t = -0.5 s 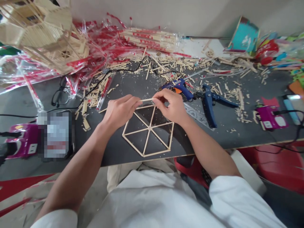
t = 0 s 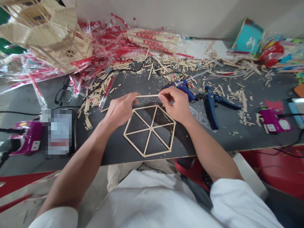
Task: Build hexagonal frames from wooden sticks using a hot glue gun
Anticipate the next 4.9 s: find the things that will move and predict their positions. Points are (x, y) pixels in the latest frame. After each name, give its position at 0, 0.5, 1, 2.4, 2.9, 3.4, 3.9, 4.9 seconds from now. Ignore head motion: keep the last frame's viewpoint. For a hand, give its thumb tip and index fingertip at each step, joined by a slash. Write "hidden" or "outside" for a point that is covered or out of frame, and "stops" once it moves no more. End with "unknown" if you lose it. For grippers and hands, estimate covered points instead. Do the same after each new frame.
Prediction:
short wooden stick: (147, 96) (144, 97) (147, 95) (145, 100) (145, 101) (145, 106) stops
left hand: (129, 105)/(139, 96) (131, 99)/(136, 95) (124, 90)/(128, 90) (130, 98)/(133, 101) (131, 98)/(133, 102) (131, 96)/(132, 97) (136, 102)/(136, 104) (139, 108)/(139, 109)
right hand: (159, 96)/(160, 98) (155, 99)/(157, 102) (160, 96)/(161, 98) (155, 101)/(157, 103) (157, 101)/(156, 102) (154, 103)/(156, 105) (153, 104)/(154, 105) (157, 103)/(156, 105)

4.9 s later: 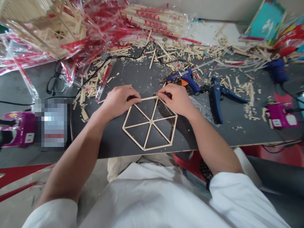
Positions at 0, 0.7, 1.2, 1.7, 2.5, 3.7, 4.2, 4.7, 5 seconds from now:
hexagonal wooden stick frame: (151, 122) (151, 122) (151, 122) (151, 122) (151, 122) (150, 105) (152, 95) (154, 100) (155, 102)
short wooden stick: (147, 98) (145, 99) (145, 99) (145, 99) (145, 99) (150, 72) (157, 81) (157, 98) (160, 102)
left hand: (140, 99)/(140, 101) (134, 96)/(134, 98) (136, 101)/(135, 101) (137, 101)/(136, 99) (130, 85)/(130, 94) (135, 80)/(134, 85) (129, 96)/(125, 80) (135, 108)/(129, 97) (140, 111)/(136, 99)
right hand: (159, 94)/(157, 97) (157, 97)/(158, 98) (155, 96)/(157, 98) (157, 97)/(157, 98) (164, 86)/(172, 95) (176, 80)/(177, 84) (190, 86)/(191, 79) (178, 102)/(180, 85) (176, 105)/(175, 91)

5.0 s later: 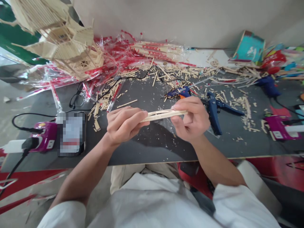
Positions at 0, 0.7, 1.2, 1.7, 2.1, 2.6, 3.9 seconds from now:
hexagonal wooden stick frame: (157, 115) (153, 111) (160, 114) (149, 113) (154, 127) (156, 132) (155, 124)
short wooden stick: (161, 115) (162, 116) (162, 117) (141, 91) (155, 97) (161, 105) (155, 99)
left hand: (144, 122)/(141, 113) (154, 127)/(157, 130) (147, 124)/(147, 118) unknown
right hand: (173, 117)/(172, 107) (167, 125)/(162, 123) (201, 103)/(193, 104) (187, 97)/(187, 103) (166, 110)/(165, 95) (160, 103)/(164, 110) (171, 94)/(167, 101)

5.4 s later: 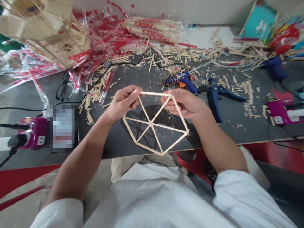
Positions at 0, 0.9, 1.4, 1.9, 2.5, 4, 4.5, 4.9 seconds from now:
hexagonal wooden stick frame: (151, 124) (149, 117) (151, 117) (149, 118) (148, 105) (152, 121) stops
short wooden stick: (155, 94) (151, 88) (149, 91) (147, 91) (136, 79) (145, 100) stops
short wooden stick: (123, 90) (123, 90) (123, 90) (123, 90) (123, 90) (123, 90) (120, 92) (127, 84)
left hand: (141, 92)/(143, 97) (138, 87)/(137, 93) (135, 90)/(136, 97) (139, 93)/(138, 98) (131, 85)/(129, 93) (118, 89)/(117, 84) (121, 94)/(119, 96) (127, 89)/(125, 88)
right hand: (169, 89)/(169, 104) (170, 85)/(170, 91) (162, 93)/(164, 94) (166, 88)/(164, 90) (174, 85)/(176, 86) (170, 88)/(171, 88) (166, 91)/(169, 92) (164, 90)/(169, 95)

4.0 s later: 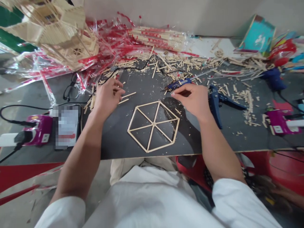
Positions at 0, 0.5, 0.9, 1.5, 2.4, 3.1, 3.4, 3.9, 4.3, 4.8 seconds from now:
short wooden stick: (129, 95) (128, 95) (136, 88) (141, 93) (149, 100) (150, 96) (151, 97) (153, 94) (153, 96) (151, 104)
left hand: (123, 92)/(122, 88) (125, 96)/(122, 98) (131, 92)/(130, 92) (135, 92)/(135, 95) (145, 103)/(144, 102) (139, 97)/(141, 90) (142, 99)/(144, 101) (131, 86)/(135, 89) (139, 105)/(136, 102) (146, 106)/(144, 104)
right hand: (173, 94)/(173, 94) (168, 97)/(171, 98) (166, 95)/(171, 101) (157, 102)/(157, 103) (157, 98)/(158, 100) (162, 95)/(161, 99) (161, 95)/(161, 100) (163, 94)/(163, 96) (162, 95)/(163, 97) (160, 101)/(161, 102)

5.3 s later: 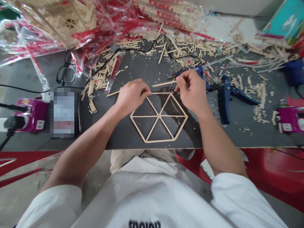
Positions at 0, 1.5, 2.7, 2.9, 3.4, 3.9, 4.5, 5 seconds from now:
short wooden stick: (164, 84) hidden (157, 93) (157, 94) (160, 94) (159, 94) (158, 94) (161, 94)
right hand: (176, 78)/(175, 81) (183, 76)/(179, 80) (169, 92)/(167, 95) (169, 92)/(167, 95) (176, 87)/(172, 92) (171, 93)/(169, 95) stops

